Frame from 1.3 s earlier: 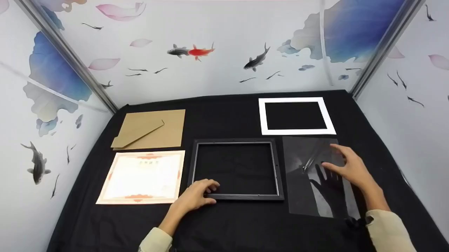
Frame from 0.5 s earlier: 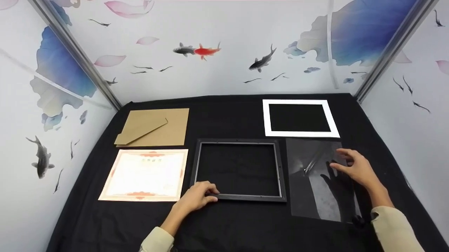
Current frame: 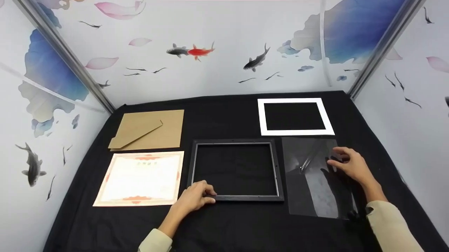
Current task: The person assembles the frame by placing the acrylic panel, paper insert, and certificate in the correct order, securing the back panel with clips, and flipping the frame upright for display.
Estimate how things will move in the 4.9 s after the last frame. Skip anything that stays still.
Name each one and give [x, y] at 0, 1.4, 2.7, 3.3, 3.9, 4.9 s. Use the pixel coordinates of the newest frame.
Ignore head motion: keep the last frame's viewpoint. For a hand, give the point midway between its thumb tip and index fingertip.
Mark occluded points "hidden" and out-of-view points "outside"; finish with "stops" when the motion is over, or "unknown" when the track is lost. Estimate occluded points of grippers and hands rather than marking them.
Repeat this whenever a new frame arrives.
clear acrylic panel: [317, 177] [317, 177] [316, 177] [314, 177] [317, 176] [328, 172]
right hand: [333, 156] [336, 147] [334, 147] [333, 146] [340, 142] [359, 138]

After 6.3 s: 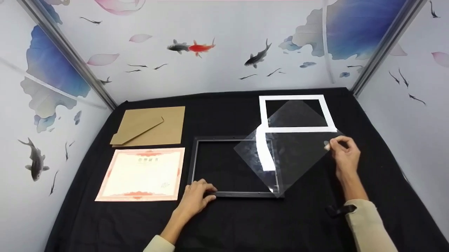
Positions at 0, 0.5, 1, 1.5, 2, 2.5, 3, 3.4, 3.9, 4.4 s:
clear acrylic panel: [289, 146] [275, 148] [271, 157] [271, 158] [269, 158] [268, 161] [271, 158] [268, 158] [258, 158] [239, 161]
left hand: [219, 193] [219, 193] [220, 193] [220, 193] [219, 194] [214, 191] [199, 186] stops
right hand: [334, 140] [317, 153] [313, 162] [314, 165] [316, 166] [316, 170] [316, 173] [315, 174] [302, 175] [284, 179]

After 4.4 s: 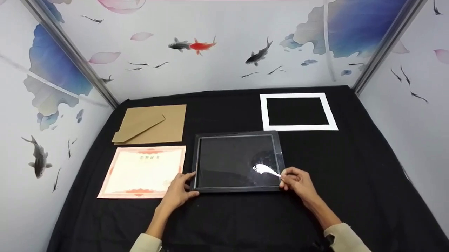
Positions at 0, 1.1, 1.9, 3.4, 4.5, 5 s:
right hand: [284, 177] [279, 176] [279, 177] [279, 175] [281, 170] [280, 161]

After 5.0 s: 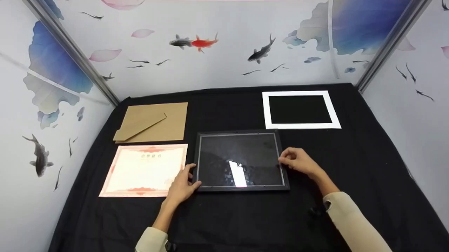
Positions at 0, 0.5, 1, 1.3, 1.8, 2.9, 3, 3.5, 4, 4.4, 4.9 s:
left hand: [202, 174] [202, 165] [205, 142] [209, 142] [208, 142] [208, 143] [208, 143] [202, 151] [201, 157] stops
right hand: [282, 160] [283, 158] [285, 158] [284, 157] [284, 157] [284, 157] [284, 158] [284, 158] [284, 158] [284, 157] [298, 154]

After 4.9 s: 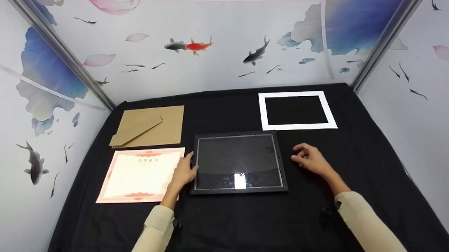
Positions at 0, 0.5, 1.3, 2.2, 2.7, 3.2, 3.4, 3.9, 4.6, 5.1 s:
white paper mat border: [296, 110] [296, 110] [296, 110] [296, 110] [296, 110] [302, 109] [301, 111] [277, 125] [252, 146] [246, 147]
right hand: [295, 154] [305, 146] [312, 134] [309, 129] [310, 128] [313, 126] [312, 130] [290, 148] [265, 170] [260, 171]

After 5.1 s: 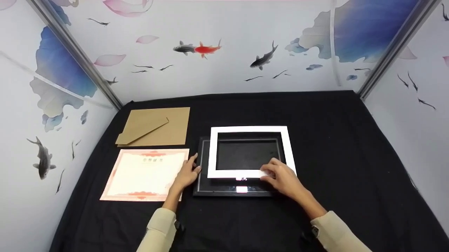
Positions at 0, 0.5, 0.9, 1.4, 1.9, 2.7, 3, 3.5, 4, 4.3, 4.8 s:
white paper mat border: [250, 151] [246, 158] [242, 167] stops
left hand: [202, 160] [202, 161] [201, 161] [202, 162] [204, 165] [204, 167] [204, 167] [199, 165] [162, 168] [141, 175] [120, 183]
right hand: [264, 175] [259, 182] [255, 190] [253, 187] [281, 170] [285, 173] stops

